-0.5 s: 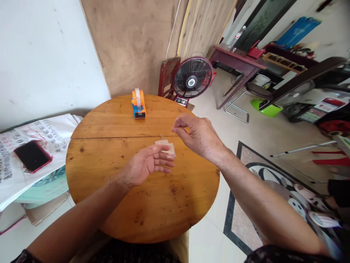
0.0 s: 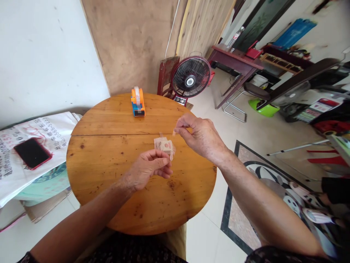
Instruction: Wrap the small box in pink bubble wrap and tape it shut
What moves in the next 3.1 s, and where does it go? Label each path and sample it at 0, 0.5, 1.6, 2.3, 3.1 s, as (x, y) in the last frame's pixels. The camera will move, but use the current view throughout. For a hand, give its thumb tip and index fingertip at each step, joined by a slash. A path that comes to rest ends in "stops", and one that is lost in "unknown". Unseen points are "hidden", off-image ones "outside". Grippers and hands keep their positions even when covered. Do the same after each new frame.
strip of clear tape: (173, 144) (174, 155) (160, 146) (165, 139) (171, 152)
left hand: (171, 160)/(168, 160) (165, 166)/(160, 170) (153, 149)/(148, 152) (159, 136)/(156, 137) (167, 145)/(164, 149)
right hand: (180, 128)/(178, 130) (183, 140)/(186, 144) (172, 139)/(174, 141) (174, 144)/(177, 148) (183, 163)/(183, 165)

